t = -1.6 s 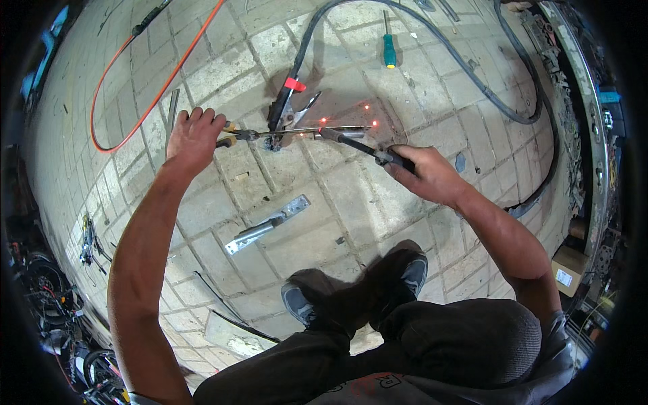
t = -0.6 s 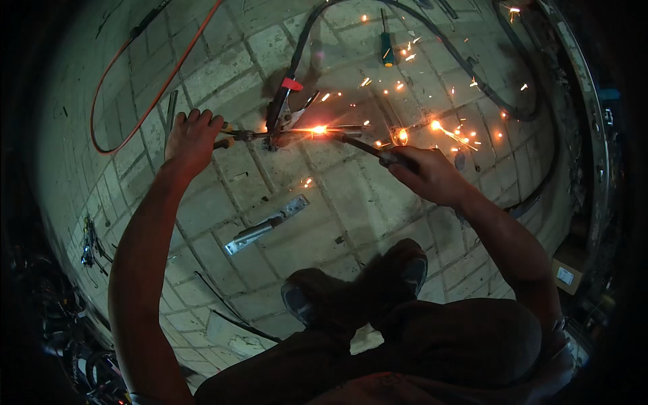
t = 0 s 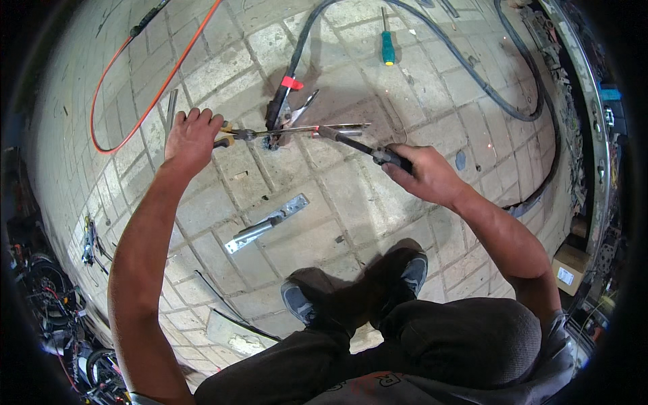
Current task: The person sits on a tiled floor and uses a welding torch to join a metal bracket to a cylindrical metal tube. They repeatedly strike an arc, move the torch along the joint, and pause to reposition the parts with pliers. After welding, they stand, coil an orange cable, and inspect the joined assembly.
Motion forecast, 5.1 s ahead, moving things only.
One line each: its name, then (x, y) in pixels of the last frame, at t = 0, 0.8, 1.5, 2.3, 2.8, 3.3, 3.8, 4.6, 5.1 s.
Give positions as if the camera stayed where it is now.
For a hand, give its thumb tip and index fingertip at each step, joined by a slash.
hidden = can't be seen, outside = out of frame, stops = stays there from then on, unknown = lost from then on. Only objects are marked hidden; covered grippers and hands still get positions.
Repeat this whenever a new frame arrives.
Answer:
black welding torch: (381, 154) (381, 155) (382, 156) (391, 158) (380, 153) (400, 144) (391, 164) (389, 153) (394, 155)
right hand: (389, 170)/(395, 164) (388, 170)/(387, 152) (382, 168)/(390, 169) (379, 166)/(386, 162) (381, 165)/(384, 155) (393, 164)/(399, 138) (395, 178)/(397, 167) (393, 168)/(393, 159) (398, 170)/(395, 157)

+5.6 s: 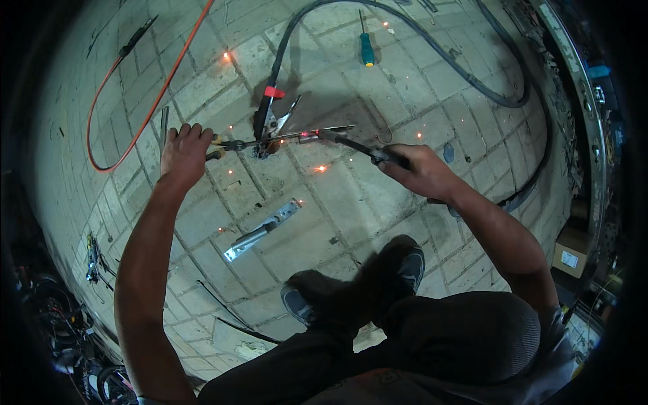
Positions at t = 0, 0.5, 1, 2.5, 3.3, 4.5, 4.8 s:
left hand: (194, 151)/(205, 138) (213, 151)/(209, 141) (202, 150)/(207, 134) (207, 149)/(209, 136) (202, 151)/(207, 137) (197, 151)/(207, 136) (195, 150)/(207, 136)

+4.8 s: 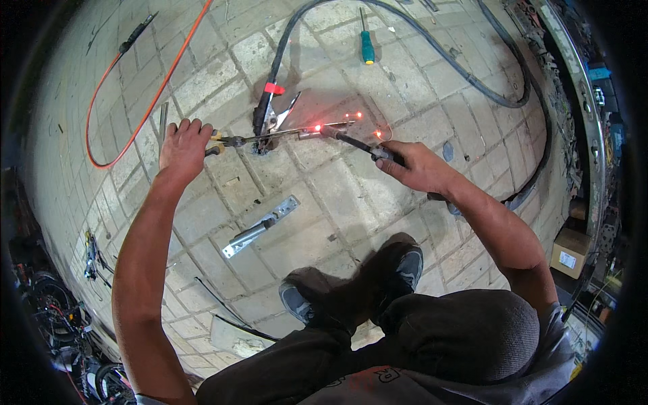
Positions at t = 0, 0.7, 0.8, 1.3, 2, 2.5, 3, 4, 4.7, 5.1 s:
left hand: (195, 146)/(206, 132) (214, 146)/(207, 134) (217, 144)/(210, 131) (197, 148)/(206, 133) (217, 147)/(208, 135) (213, 146)/(207, 131) (195, 149)/(206, 134) (211, 147)/(207, 132) (203, 145)/(209, 133) (212, 145)/(207, 131)
right hand: (381, 166)/(384, 156) (377, 164)/(398, 171) (381, 165)/(400, 171) (387, 167)/(389, 162) (380, 165)/(399, 170) (381, 165)/(394, 168) (386, 168)/(388, 158) (382, 165)/(387, 161) (388, 166)/(393, 160) (383, 164)/(398, 171)

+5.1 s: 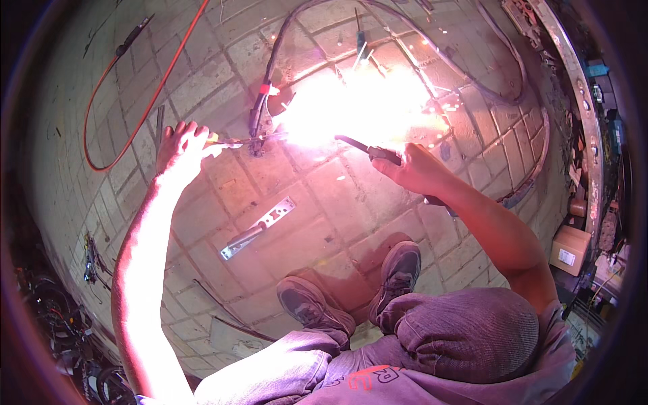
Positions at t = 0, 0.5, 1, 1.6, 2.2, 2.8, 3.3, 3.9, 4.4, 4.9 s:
black welding torch: (377, 153) (382, 156) (380, 153) (402, 159) (396, 150) (388, 150) (393, 148) (394, 154) (389, 152) (385, 150)
left hand: (208, 148)/(203, 134) (192, 152)/(202, 136) (197, 148)/(205, 135) (187, 148)/(202, 130) (176, 146)/(195, 119) (183, 147)/(196, 128) (202, 147)/(205, 135) (188, 151)/(200, 136) (190, 149)/(201, 135) (208, 149)/(204, 136)
right hand: (378, 165)/(393, 170) (384, 169)/(387, 167) (381, 166)/(386, 160) (403, 169)/(402, 172) (394, 162)/(400, 165) (386, 158)/(393, 161) (388, 155)/(386, 151) (393, 163)/(398, 168) (387, 163)/(391, 160) (386, 161)/(395, 165)

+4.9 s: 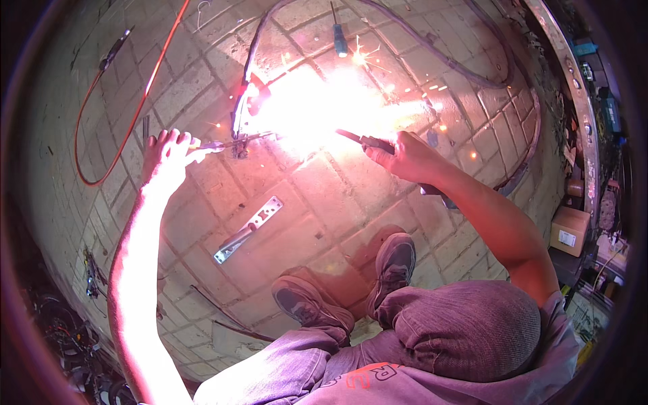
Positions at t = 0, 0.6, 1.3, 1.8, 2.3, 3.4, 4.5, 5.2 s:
left hand: (193, 154)/(189, 142) (177, 157)/(186, 143) (195, 156)/(190, 143) (181, 158)/(188, 142) (180, 156)/(187, 141) (175, 158)/(186, 143) (187, 156)/(187, 140) (175, 158)/(186, 141)

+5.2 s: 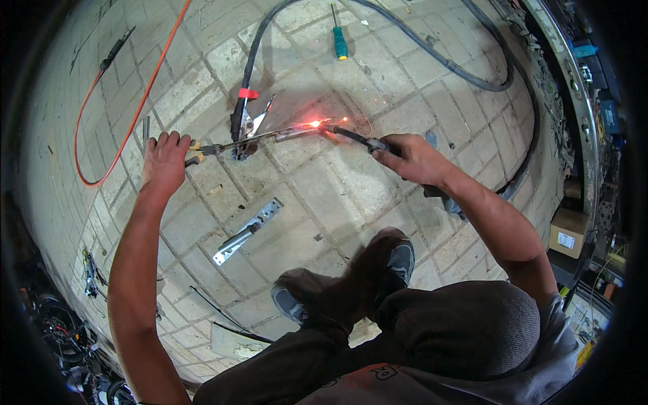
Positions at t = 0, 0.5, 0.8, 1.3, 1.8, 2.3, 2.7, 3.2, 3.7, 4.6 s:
left hand: (174, 160)/(185, 143) (192, 157)/(185, 142) (189, 154)/(185, 140) (173, 161)/(184, 144) (192, 156)/(187, 145) (182, 160)/(185, 144) (174, 161)/(185, 145) (189, 157)/(185, 146) (181, 155)/(185, 141) (188, 158)/(186, 145)

